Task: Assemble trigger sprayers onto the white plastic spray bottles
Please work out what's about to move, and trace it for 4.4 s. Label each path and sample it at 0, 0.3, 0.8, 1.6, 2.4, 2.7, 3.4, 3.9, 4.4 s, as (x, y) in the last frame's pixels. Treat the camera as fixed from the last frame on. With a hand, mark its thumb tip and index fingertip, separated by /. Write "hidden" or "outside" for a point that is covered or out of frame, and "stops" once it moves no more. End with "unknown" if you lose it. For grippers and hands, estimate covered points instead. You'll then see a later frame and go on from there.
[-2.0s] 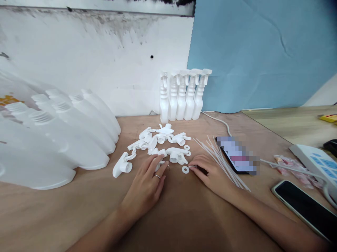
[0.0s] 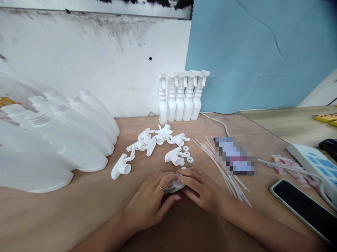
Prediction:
thin translucent dip tube: hidden hidden hidden hidden (231, 175) (228, 152) (214, 169) (191, 165) (217, 128)
left hand: (176, 195)/(180, 178) (175, 192)/(179, 181) (175, 193)/(180, 183) (175, 191)/(182, 184) (171, 188)/(175, 173) (173, 188)/(177, 173) stops
right hand: (183, 188)/(176, 182) (183, 188)/(177, 183) (184, 188)/(177, 186) (183, 189)/(172, 180) (218, 150)/(217, 154) (226, 139)/(224, 129) (192, 172)/(189, 179) (191, 176)/(196, 183) (183, 166)/(183, 167)

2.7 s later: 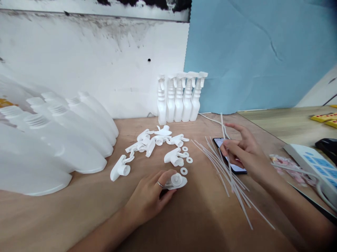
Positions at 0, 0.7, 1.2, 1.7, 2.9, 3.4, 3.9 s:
thin translucent dip tube: (227, 153) (213, 169) (190, 166) (216, 129) (239, 148) (239, 150) (205, 138)
right hand: (224, 140)/(222, 129) (192, 173)/(188, 180) (190, 177)/(195, 184) (182, 166)/(182, 168) (180, 173)/(179, 176) stops

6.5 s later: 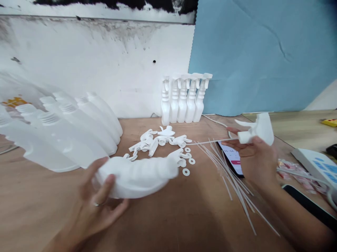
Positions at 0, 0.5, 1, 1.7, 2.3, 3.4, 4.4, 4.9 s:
white trigger sprayer head: (260, 130) (276, 126) (258, 126) (236, 132) (222, 137) (227, 137) (190, 170) (187, 184)
white plastic spray bottle: (134, 176) (148, 179) (134, 186) (111, 197) (109, 193) (108, 190) (118, 192) (125, 193)
thin translucent dip tube: (212, 141) (220, 151) (217, 151) (200, 158) (191, 163) (189, 159) (174, 184) hidden
left hand: (123, 189)/(114, 175) (141, 190)/(150, 167) (169, 188)/(174, 168) (165, 184)/(167, 174) (164, 178)/(164, 180) (164, 175)/(162, 175) (177, 189)/(174, 170) (181, 198)/(180, 186)
right hand: (251, 137)/(244, 131) (261, 136)/(255, 129) (254, 131)/(245, 133) (234, 136)/(228, 139) (224, 140)/(219, 143) (229, 139)/(225, 143) (186, 180)/(181, 172) (172, 197)/(173, 185)

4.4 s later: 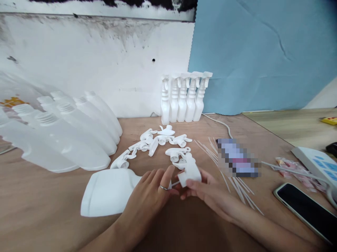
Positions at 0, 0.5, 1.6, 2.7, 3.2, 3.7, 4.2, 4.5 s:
white trigger sprayer head: (190, 170) (188, 183) (199, 166) (199, 165) (200, 165) (202, 167) (197, 171) (194, 174)
white plastic spray bottle: (118, 193) (125, 193) (144, 187) (144, 186) (144, 185) (147, 189) (136, 193) (132, 196)
left hand: (177, 189)/(175, 170) (182, 198)/(181, 186) (175, 191)/(167, 170) (174, 191)/(167, 168) (174, 190)/(166, 167) (178, 194)/(168, 170) (167, 194)/(177, 165) (171, 194)/(182, 166)
right hand: (187, 180)/(182, 172) (172, 197)/(173, 185) (187, 176)/(190, 165) (188, 174)/(189, 173) (188, 176)/(189, 177) (189, 172)/(198, 183) (184, 182)/(189, 182) (181, 185)/(185, 187)

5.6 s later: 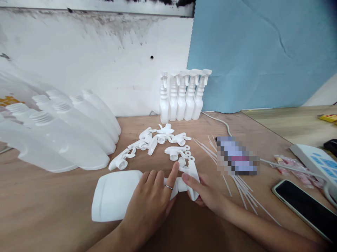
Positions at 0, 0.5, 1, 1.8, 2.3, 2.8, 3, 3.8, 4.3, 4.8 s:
white trigger sprayer head: (191, 176) (210, 168) hidden (149, 75) (155, 77) (152, 78) stops
white plastic spray bottle: (129, 195) (148, 195) hidden (152, 106) (157, 104) (155, 108) stops
white trigger sprayer head: (152, 145) (152, 145) (152, 145) (152, 145) (152, 145) (152, 145) (151, 148) (152, 156) (150, 165) (164, 181)
small white ring gasket: hidden hidden hidden hidden hidden hidden hidden (182, 173) (182, 175) (189, 171)
left hand: (170, 189)/(176, 164) (178, 200)/(176, 164) (150, 122)/(143, 108) (156, 108)/(149, 101) (167, 109)/(151, 101) unknown
right hand: (182, 173)/(185, 188) (198, 169)/(197, 176) (192, 168)/(185, 160) (189, 173)/(180, 165) (189, 173)/(180, 165) (189, 173)/(180, 166) (188, 173)/(180, 165) (188, 174)/(183, 174) (185, 178)/(182, 176) (194, 171)/(188, 170)

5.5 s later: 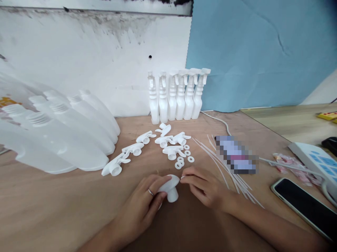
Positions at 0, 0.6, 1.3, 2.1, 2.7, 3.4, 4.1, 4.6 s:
white trigger sprayer head: (170, 187) (171, 195) (168, 193) (176, 183) (174, 184) (174, 182) (173, 179) (173, 179)
small white ring gasket: (182, 178) (178, 183) (172, 189) (175, 177) (174, 178) hidden hidden hidden
left hand: (161, 193)/(173, 181) (170, 209)/(175, 186) (169, 201)/(172, 184) (170, 192)/(179, 180) (167, 191)/(179, 180) stops
right hand: (191, 182)/(181, 185) (188, 186)/(176, 184) (183, 200)/(169, 191) (181, 190)/(175, 181) (181, 188)/(172, 185) (182, 191)/(170, 176) (211, 152)/(207, 152) (211, 152)/(207, 144)

